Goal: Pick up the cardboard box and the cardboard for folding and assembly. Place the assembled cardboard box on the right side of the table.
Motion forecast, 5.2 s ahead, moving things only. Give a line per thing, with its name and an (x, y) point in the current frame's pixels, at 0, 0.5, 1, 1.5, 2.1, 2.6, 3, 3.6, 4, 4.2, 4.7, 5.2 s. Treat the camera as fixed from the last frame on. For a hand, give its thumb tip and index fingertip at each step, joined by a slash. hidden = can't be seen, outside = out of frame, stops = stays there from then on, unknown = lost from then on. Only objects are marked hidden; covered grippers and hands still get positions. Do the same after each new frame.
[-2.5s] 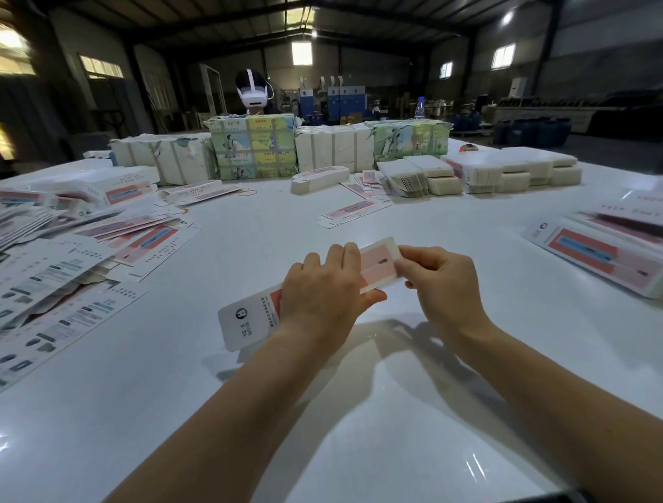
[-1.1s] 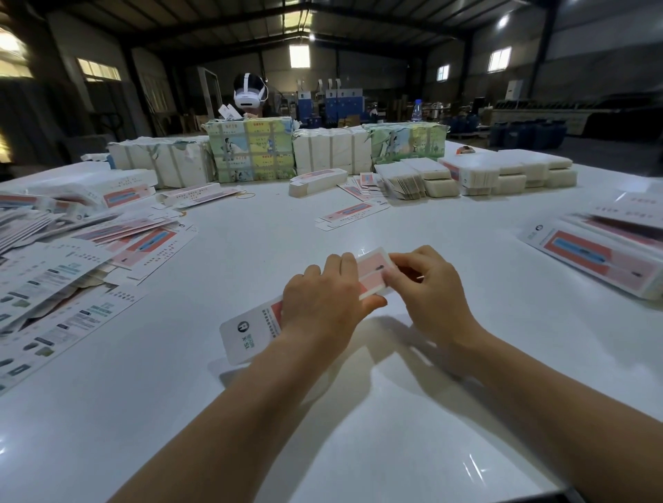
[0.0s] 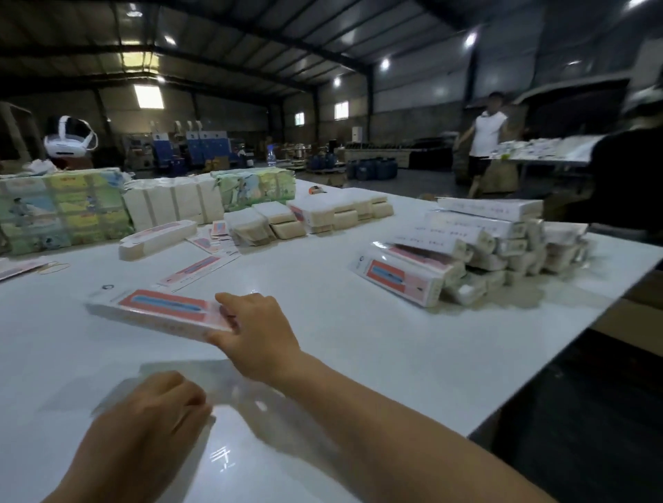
white and pink cardboard box: (166, 312) (323, 256) (423, 220) stops
white and pink cardboard box: outside outside outside outside outside outside outside (89, 388) (131, 370) (128, 369) (125, 391) (127, 380)

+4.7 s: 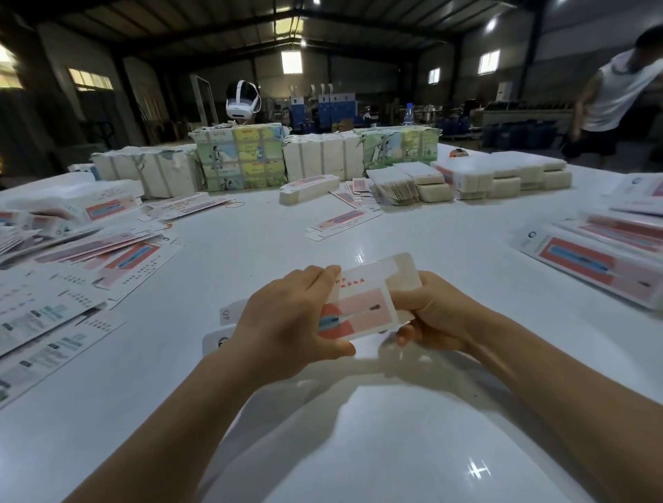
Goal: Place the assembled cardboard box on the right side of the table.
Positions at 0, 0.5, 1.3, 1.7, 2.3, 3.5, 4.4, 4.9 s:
white and pink cardboard box: (314, 313) (312, 304) (301, 307) (302, 313) (296, 319) (295, 317) (289, 319) (297, 323)
left hand: (360, 340)/(343, 255) (358, 311)/(337, 264) (348, 302)/(328, 277) (352, 305)/(332, 282) (356, 307)/(328, 282) (365, 310)/(340, 257) (348, 328)/(317, 279) (361, 328)/(326, 284)
right hand: (366, 304)/(354, 296) (384, 293)/(366, 294) (374, 279)/(360, 274) (377, 288)/(378, 235) (367, 274)/(400, 238) (370, 273)/(362, 275) (382, 276)/(357, 281) (385, 268)/(367, 274)

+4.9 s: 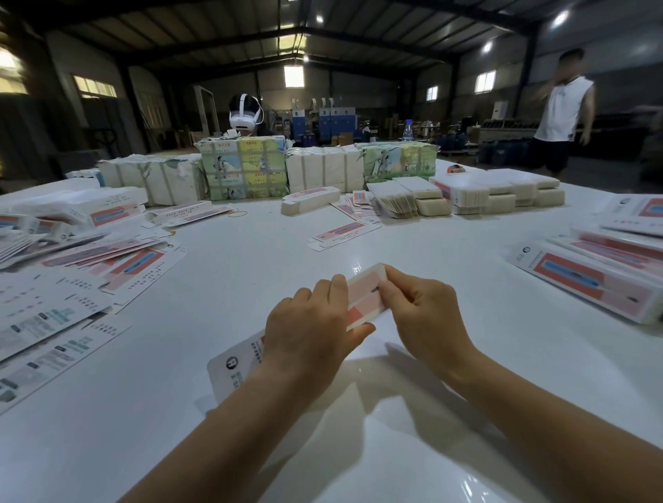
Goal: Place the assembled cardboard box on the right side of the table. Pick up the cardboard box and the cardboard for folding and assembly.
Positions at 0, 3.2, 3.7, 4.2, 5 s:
white and pink cardboard box: (39, 311) (39, 311) hidden hidden (325, 314)
left hand: (362, 336)/(329, 292) (355, 325)/(356, 324) unknown
right hand: (386, 278)/(369, 284) (372, 315)/(361, 318) unknown

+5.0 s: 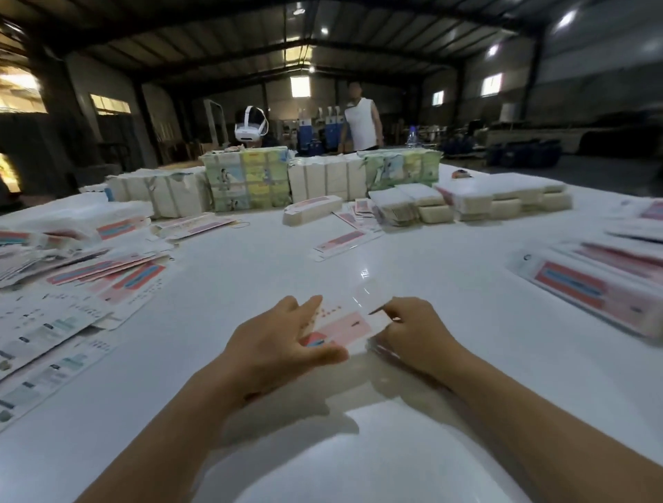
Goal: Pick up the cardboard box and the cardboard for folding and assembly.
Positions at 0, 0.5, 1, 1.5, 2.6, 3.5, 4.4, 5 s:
white and pink cardboard box: (306, 337) (311, 331) (293, 344) (291, 344) (274, 350) (275, 363) (276, 370) (278, 360)
left hand: (344, 350)/(326, 287) (351, 356)/(335, 280) (367, 366)/(337, 279) (360, 360)/(331, 303) (344, 319)/(313, 298) (358, 335)/(328, 296) (364, 341)/(333, 298) (362, 332)/(327, 282)
right hand: (386, 329)/(372, 330) (385, 278)/(355, 292) (372, 323)/(357, 306) (372, 334)/(354, 336) (368, 303)/(362, 285) (372, 316)/(366, 269) (365, 312)/(358, 320) (368, 303)/(350, 303)

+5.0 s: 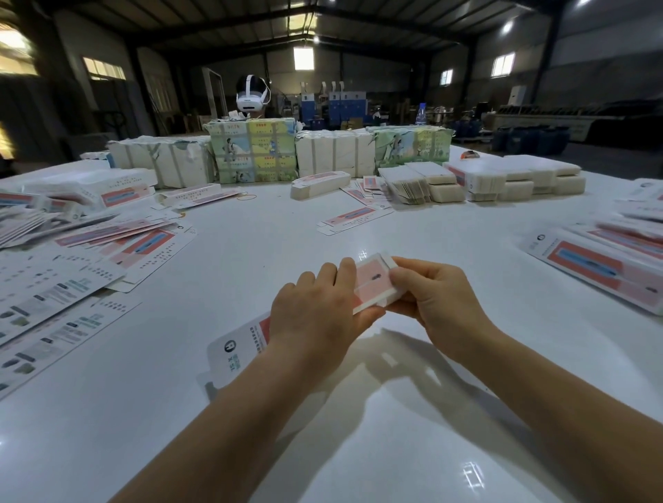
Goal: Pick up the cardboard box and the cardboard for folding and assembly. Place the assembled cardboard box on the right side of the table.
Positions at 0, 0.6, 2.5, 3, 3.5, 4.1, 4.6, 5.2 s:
white and pink cardboard box: (306, 318) (306, 318) (461, 175) outside outside hidden hidden hidden
left hand: (382, 299)/(345, 250) (377, 313)/(345, 263) (392, 346)/(379, 344) unknown
right hand: (387, 271)/(373, 268) (402, 276)/(375, 284) (466, 207)/(458, 179) outside (571, 144)/(549, 149) (382, 301)/(377, 309) unknown

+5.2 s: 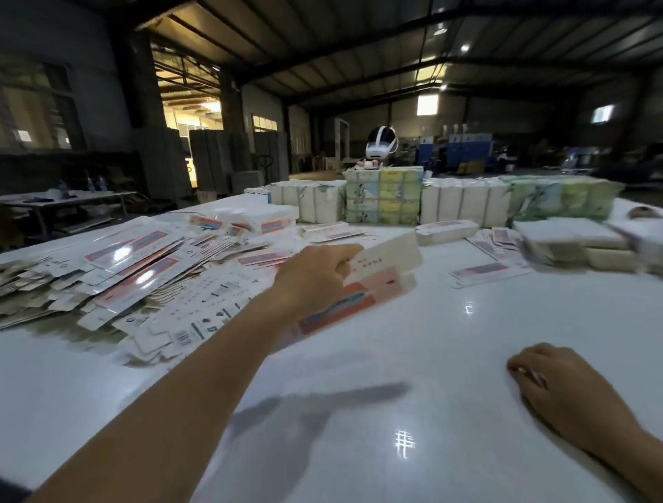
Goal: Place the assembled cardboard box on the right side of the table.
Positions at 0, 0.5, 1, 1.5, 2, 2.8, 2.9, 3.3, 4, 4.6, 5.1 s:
white and pink cardboard box: hidden (459, 363) (461, 361) (453, 363) (440, 355) (448, 372) (446, 372) (440, 364) (443, 373) (443, 367) (435, 359)

